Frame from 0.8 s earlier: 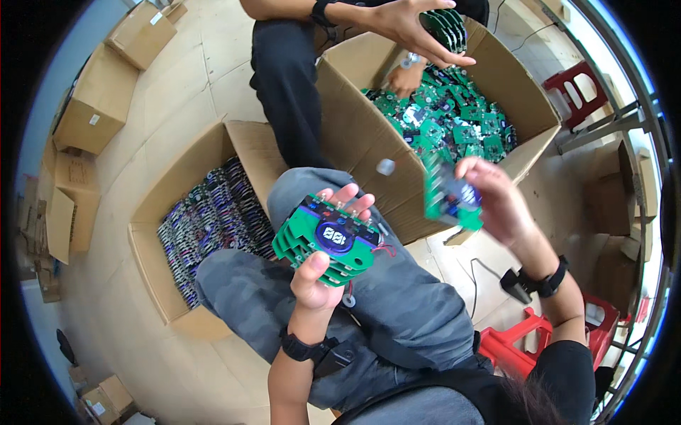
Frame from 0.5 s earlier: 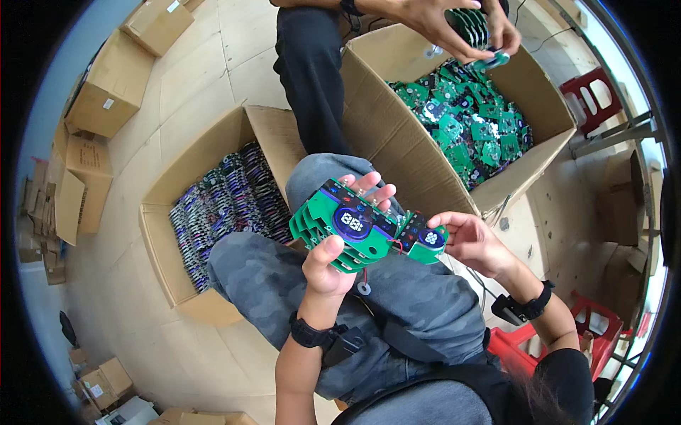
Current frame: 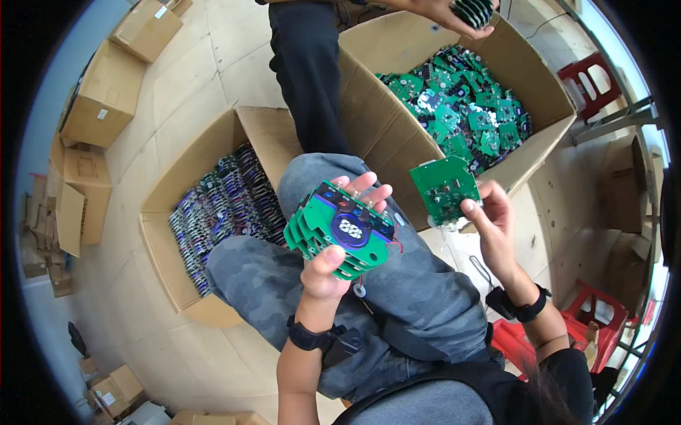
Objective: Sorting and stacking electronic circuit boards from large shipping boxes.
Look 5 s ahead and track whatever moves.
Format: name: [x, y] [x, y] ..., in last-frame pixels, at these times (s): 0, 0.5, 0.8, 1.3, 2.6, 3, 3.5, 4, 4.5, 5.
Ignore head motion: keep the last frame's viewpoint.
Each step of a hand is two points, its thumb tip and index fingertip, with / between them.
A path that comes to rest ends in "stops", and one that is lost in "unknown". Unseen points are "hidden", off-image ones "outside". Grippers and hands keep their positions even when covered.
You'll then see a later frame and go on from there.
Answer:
stack of green circuit boards: [339, 231] [350, 230] [348, 231] [341, 231] [345, 228] [342, 227] [341, 224] [340, 235] [295, 277] [249, 252]
single green circuit board: [446, 190] [396, 195] [381, 208] [378, 212] [380, 180] [375, 187] [367, 206] [351, 209] hidden hidden
left hand: [339, 250]/[347, 170] [361, 247]/[353, 170] [363, 243]/[353, 168] [357, 242]/[352, 169] [361, 236]/[355, 179] [359, 235]/[351, 170] [356, 236]/[350, 170] [364, 241]/[334, 189] [337, 273]/[267, 248] [271, 269]/[236, 252]
right hand: [463, 204]/[471, 203] [411, 218]/[432, 210] [403, 231]/[418, 219] [393, 244]/[401, 211] [406, 197]/[407, 176] [402, 202]/[402, 180] [384, 249]/[384, 203] [369, 266]/[365, 207] [314, 282]/[287, 256] [262, 267]/[244, 234]

